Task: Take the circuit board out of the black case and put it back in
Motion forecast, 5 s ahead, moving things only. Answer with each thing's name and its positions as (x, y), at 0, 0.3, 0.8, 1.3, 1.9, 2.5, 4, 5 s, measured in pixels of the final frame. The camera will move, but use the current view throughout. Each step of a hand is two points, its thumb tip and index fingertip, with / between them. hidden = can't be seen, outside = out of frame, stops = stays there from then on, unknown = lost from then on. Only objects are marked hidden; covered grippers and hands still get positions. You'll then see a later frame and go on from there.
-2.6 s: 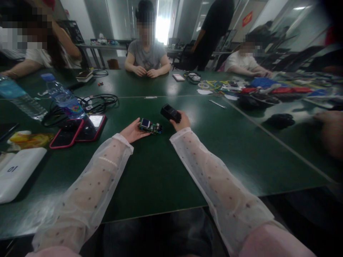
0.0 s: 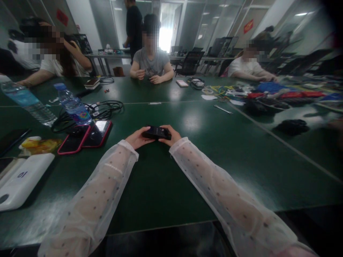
black plastic case: (157, 133) (157, 132) (157, 133) (157, 132) (161, 127) (180, 120) (160, 127) (157, 133)
left hand: (149, 128)/(152, 126) (150, 129)/(153, 127) (150, 129)/(153, 127) (149, 127)/(153, 127) (143, 121)/(153, 128) (144, 122)/(153, 128) (145, 123)/(154, 127) (150, 128)/(154, 128)
right hand: (160, 140)/(160, 128) (160, 140)/(160, 128) (160, 140)/(160, 128) (160, 140)/(160, 127) (163, 134)/(166, 123) (179, 126)/(185, 118) (162, 134)/(164, 121) (161, 140)/(161, 128)

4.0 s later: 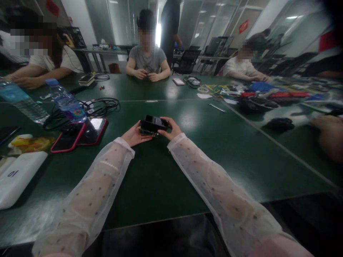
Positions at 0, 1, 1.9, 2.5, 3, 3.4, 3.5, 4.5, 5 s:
green circuit board with screen: (149, 133) hidden hidden hidden hidden hidden hidden hidden (143, 129)
black plastic case: (156, 124) (154, 130) (153, 130) (154, 130) (153, 131) (154, 130) (153, 130) (148, 127) (150, 123)
left hand: (141, 121)/(150, 125) (147, 126)/(150, 125) (146, 126)/(150, 126) (147, 125)/(150, 125) (146, 126)/(149, 125) (146, 125)/(149, 125) (146, 125)/(149, 125) (140, 120)/(146, 123) (135, 116)/(144, 123)
right hand: (158, 131)/(160, 119) (157, 138)/(157, 125) (156, 137)/(156, 125) (156, 137)/(156, 125) (156, 137)/(156, 125) (156, 137)/(156, 125) (157, 137)/(156, 125) (151, 133)/(151, 122) (151, 130)/(153, 118)

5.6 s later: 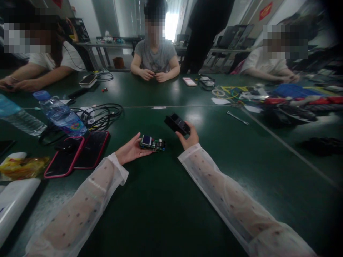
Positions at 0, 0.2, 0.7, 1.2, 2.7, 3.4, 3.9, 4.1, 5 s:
black plastic case: (178, 125) (179, 126) (177, 127) (177, 127) (176, 129) (160, 137) (159, 139) (160, 139) (156, 145)
left hand: (140, 133)/(150, 138) (141, 134)/(149, 138) (142, 134)/(150, 138) (143, 135)/(151, 139) (144, 137)/(151, 139) (144, 138)/(151, 139) (143, 135)/(150, 138) (142, 135)/(150, 138) (146, 141)/(149, 138)
right hand: (177, 133)/(185, 122) (178, 132)/(186, 122) (177, 133)/(184, 124) (177, 134)/(183, 124) (176, 135)/(183, 125) (162, 144)/(165, 130) (162, 148)/(164, 134) (162, 148)/(164, 134) (158, 153)/(159, 140)

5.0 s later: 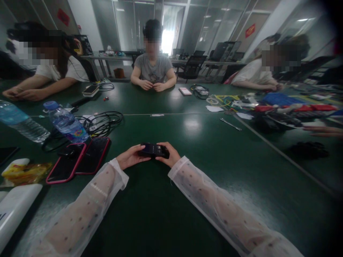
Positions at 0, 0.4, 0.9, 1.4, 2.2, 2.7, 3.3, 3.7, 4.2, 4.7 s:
black plastic case: (154, 151) (154, 151) (154, 150) (154, 149) (154, 150) (157, 146) (178, 135) (175, 136) stops
left hand: (145, 147)/(148, 143) (144, 147)/(149, 144) (145, 147)/(149, 143) (145, 146)/(149, 142) (145, 144)/(149, 143) (140, 138)/(149, 143) (142, 140)/(150, 143) (143, 141)/(151, 144) stops
right hand: (157, 158)/(157, 145) (156, 158)/(157, 145) (157, 157)/(157, 145) (157, 158)/(157, 145) (156, 157)/(157, 144) (158, 155)/(161, 142) (176, 139)/(183, 132) (175, 141)/(179, 133) stops

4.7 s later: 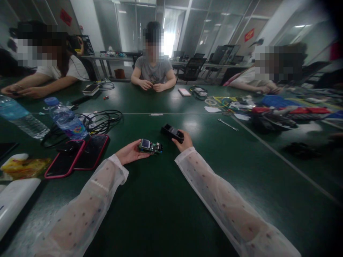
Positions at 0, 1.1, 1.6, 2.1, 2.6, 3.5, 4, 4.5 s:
black plastic case: (173, 133) (152, 147) (152, 147) (152, 147) (152, 147) (179, 129) (177, 133) (178, 133)
right hand: (172, 139)/(177, 131) (155, 155)/(155, 142) (155, 155)/(155, 142) (155, 155)/(156, 141) (155, 154)/(156, 141) (178, 135)/(185, 128) (178, 137)/(183, 130) (177, 137)/(186, 126)

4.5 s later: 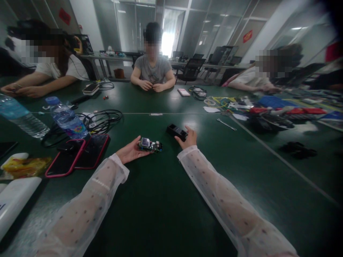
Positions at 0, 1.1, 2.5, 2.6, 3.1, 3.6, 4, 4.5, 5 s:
black plastic case: (177, 133) (155, 143) (153, 145) (153, 145) (152, 145) (153, 144) (153, 144) (158, 136) (180, 127)
right hand: (176, 137)/(186, 126) (157, 149)/(157, 137) (155, 151)/(157, 140) (156, 151)/(157, 140) (155, 151)/(156, 140) (155, 151)/(156, 140) (155, 150)/(157, 139) (161, 143)/(164, 132) (178, 133)/(186, 126)

